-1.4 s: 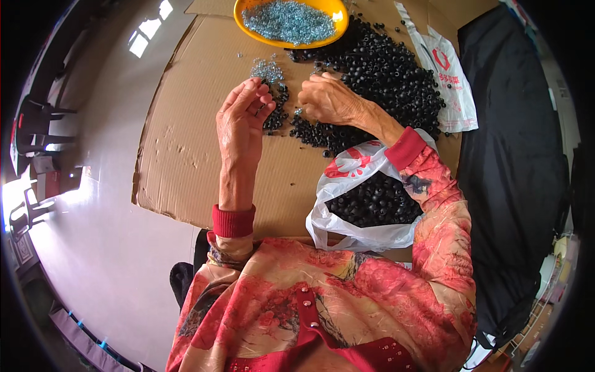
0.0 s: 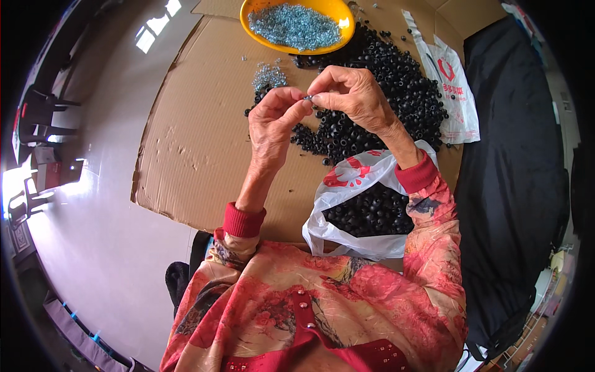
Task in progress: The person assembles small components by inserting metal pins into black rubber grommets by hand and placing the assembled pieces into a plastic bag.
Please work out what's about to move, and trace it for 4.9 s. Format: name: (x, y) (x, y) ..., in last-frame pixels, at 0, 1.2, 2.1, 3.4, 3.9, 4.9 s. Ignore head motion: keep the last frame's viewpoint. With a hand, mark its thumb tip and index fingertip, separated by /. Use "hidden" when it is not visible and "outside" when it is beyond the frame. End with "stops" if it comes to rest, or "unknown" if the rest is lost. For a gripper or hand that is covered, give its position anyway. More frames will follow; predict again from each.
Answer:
small clump of metal pins: (303, 117) (303, 117) (303, 117) (303, 117) (306, 117) (249, 148)
small metal pin: (308, 98) (317, 82) hidden hidden hidden hidden
left hand: (306, 103)/(303, 96) (300, 108)/(296, 97) (270, 98)/(261, 81) (257, 109)/(247, 89) (273, 153)/(268, 136) (246, 170)/(218, 147)
right hand: (315, 100)/(313, 96) (327, 86)/(328, 85) (324, 92)/(321, 89) (326, 104)/(323, 102) (315, 115)/(317, 116) (305, 139)/(305, 134)

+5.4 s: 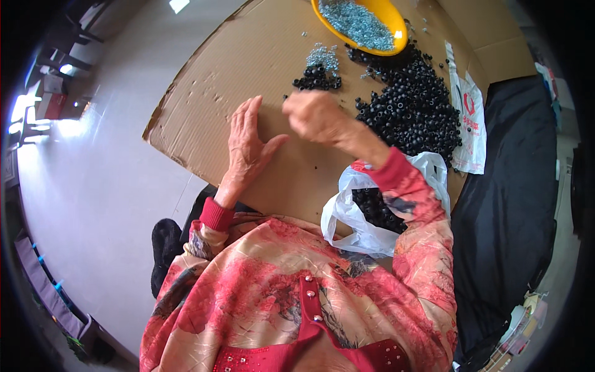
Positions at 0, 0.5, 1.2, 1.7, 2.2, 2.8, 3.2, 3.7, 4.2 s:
left hand: (284, 137)/(259, 98) (291, 137)/(262, 91) (282, 143)/(269, 103) (301, 138)/(299, 102) (339, 138)/(339, 116) (343, 120)/(341, 111) (352, 89)/(364, 94) (351, 86)/(365, 89) (359, 91)/(374, 90)
right hand: (295, 115)/(293, 112) (329, 94)/(330, 80) (358, 106)/(358, 102) (384, 89)/(384, 86) (353, 103)/(351, 101) (366, 93)/(362, 77) (370, 103)/(365, 84) (367, 102)/(367, 84) (376, 105)/(377, 88)

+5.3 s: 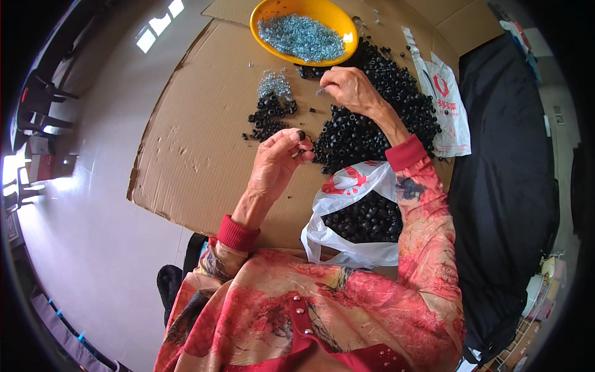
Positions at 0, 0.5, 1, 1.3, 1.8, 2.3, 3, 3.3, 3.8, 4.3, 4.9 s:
black rubber grommet: (301, 135) (295, 118) (315, 102) (321, 107) (320, 107) (281, 91) (270, 87) (262, 91) (237, 89) (260, 88) (284, 96)
left hand: (292, 136)/(299, 137) (286, 121)/(296, 120) (303, 104)/(319, 104) (310, 106)/(324, 106) (310, 108)/(323, 107) (271, 93)/(283, 91) (257, 91)/(270, 88) (251, 92)/(262, 90) (228, 96)/(239, 91) (246, 93)/(259, 89) (272, 97)/(282, 95)
right hand: (328, 85)/(325, 83) (322, 95)/(326, 93) (328, 102)/(322, 92) (332, 108)/(328, 98) (330, 107)/(323, 100) (363, 83)/(356, 76) (333, 109)/(334, 109) (305, 89)/(304, 87) (252, 67)/(252, 66) (316, 87)/(316, 83) (323, 103)/(320, 96)

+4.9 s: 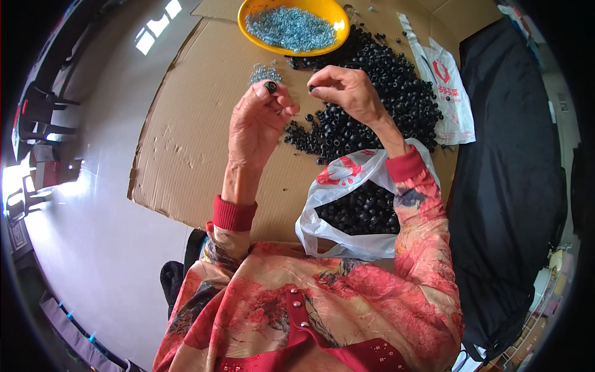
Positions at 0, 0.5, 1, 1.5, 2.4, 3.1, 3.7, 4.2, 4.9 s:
black rubber grommet: (271, 87) (304, 93) (306, 89) (308, 90) (310, 92) (318, 97) (316, 97) (321, 100) (327, 107)
small black insert: (311, 88) (318, 83) (320, 78) (315, 83) (316, 88) hidden hidden hidden hidden
left hand: (259, 89)/(269, 86) (290, 96)/(309, 90) (293, 92)/(309, 86) (295, 94)/(306, 84) (295, 97)/(308, 84) (302, 99)/(315, 97) (300, 99)/(312, 97) (306, 105)/(317, 100) (310, 108)/(320, 105)
right hand: (314, 93)/(311, 86) (326, 90)/(320, 79) (331, 79)/(322, 69) (319, 88)/(319, 77) (318, 94)/(321, 86) (329, 90)/(328, 87) (327, 100)/(328, 84) (328, 110)/(332, 91) (333, 114)/(338, 99)

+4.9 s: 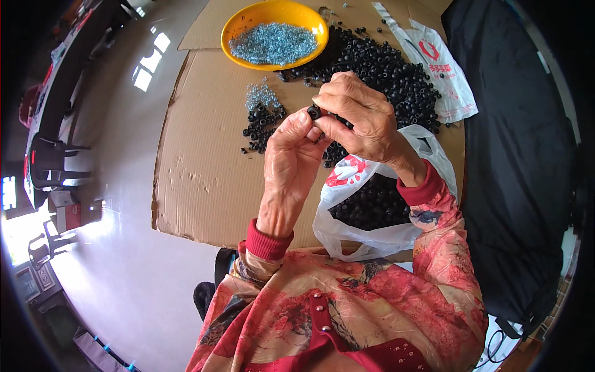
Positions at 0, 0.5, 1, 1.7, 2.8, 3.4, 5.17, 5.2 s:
black rubber grommet: hidden hidden hidden hidden (309, 116) (274, 108) (280, 98) (277, 97)
left hand: (299, 117)/(308, 112) (299, 115)/(310, 109) (263, 107)/(277, 99) (258, 109)/(266, 103) (301, 120)/(310, 117) (266, 114)/(276, 105) (267, 102)/(279, 94) (267, 102)/(279, 94)
right hand: (321, 118)/(321, 102) (320, 117)/(320, 107) (383, 193)/(384, 185) (311, 125)/(314, 122) (323, 113)/(318, 100) (311, 87)/(312, 86) (322, 82)/(318, 78) (321, 85)/(316, 81)

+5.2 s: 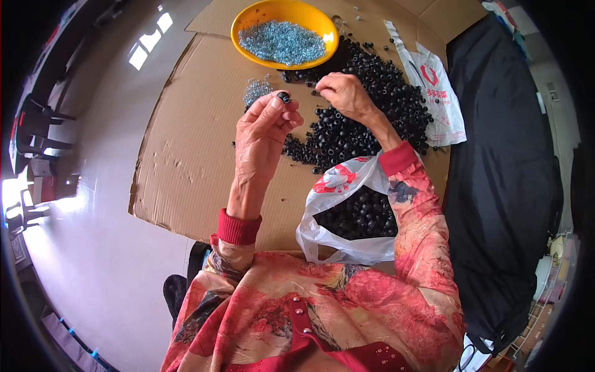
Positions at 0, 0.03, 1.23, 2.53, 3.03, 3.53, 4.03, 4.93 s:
black rubber grommet: (284, 98) (281, 97) (294, 107) (270, 95) (297, 95) (306, 94) stops
left hand: (270, 100)/(282, 94) (270, 99)/(282, 94) (285, 108)/(300, 104) (258, 102)/(275, 91) (283, 101)/(298, 90) (293, 101)/(308, 92) (293, 103)/(306, 97) (294, 104)/(310, 93)
right hand: (322, 89)/(319, 85) (320, 92)/(316, 87) (302, 112)/(300, 99) (309, 98)/(305, 96) (311, 89)/(303, 81) (315, 89)/(311, 80) (316, 100)/(316, 85) (315, 105)/(316, 88)

